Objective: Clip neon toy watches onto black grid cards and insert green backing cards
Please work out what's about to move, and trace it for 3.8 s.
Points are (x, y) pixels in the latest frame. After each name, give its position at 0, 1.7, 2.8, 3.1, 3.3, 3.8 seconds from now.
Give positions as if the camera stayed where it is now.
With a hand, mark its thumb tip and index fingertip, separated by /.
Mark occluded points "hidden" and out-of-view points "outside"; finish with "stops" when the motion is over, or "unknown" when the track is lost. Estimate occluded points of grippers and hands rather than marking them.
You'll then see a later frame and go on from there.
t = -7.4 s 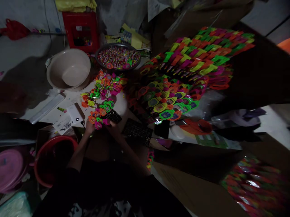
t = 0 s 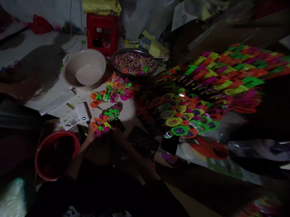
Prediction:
black grid card with neon watches: (109, 122) (117, 117) (117, 116) (117, 117) (117, 117) (119, 116)
magenta toy watch: (106, 129) (113, 115) stops
orange toy watch: (94, 104) (94, 104) (94, 104) (94, 104) (94, 98) (112, 138)
left hand: (100, 128)/(101, 124) (122, 141)/(126, 133) (108, 130)/(110, 126) (98, 108)/(96, 101) (100, 107)/(98, 104) (100, 132)/(97, 133)
right hand: (107, 130)/(105, 127) (119, 125)/(118, 124) (116, 121)/(116, 119) (120, 124)/(120, 119) (123, 125)/(122, 121) (102, 135)/(100, 130)

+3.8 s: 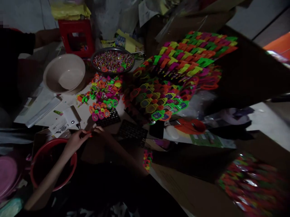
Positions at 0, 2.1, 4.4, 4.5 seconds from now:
left hand: (89, 133)/(87, 135) (93, 124)/(94, 121) (102, 129)/(100, 125) unknown
right hand: (94, 136)/(91, 131) (107, 115)/(105, 113) (102, 136)/(101, 139) (103, 135)/(102, 138)

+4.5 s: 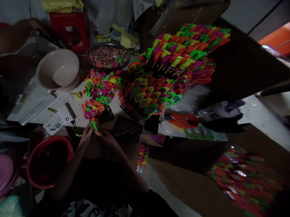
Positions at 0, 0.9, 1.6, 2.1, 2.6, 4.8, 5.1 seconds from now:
green toy watch: (94, 125) (102, 128) (103, 128) (92, 134) hidden (102, 127) (113, 113)
orange toy watch: (93, 121) (105, 121) (106, 119) (115, 115) (111, 108) (101, 114) (101, 114)
right hand: (97, 131)/(96, 134) (106, 118)/(104, 122) (107, 120)/(104, 121) (113, 117)/(110, 119) (107, 113)/(108, 113) (101, 131)/(99, 130) (107, 117)/(106, 117)

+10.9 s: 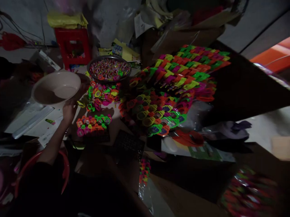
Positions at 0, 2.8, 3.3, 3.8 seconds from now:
black grid card with neon watches: (94, 128) (94, 128) (94, 128) (83, 130)

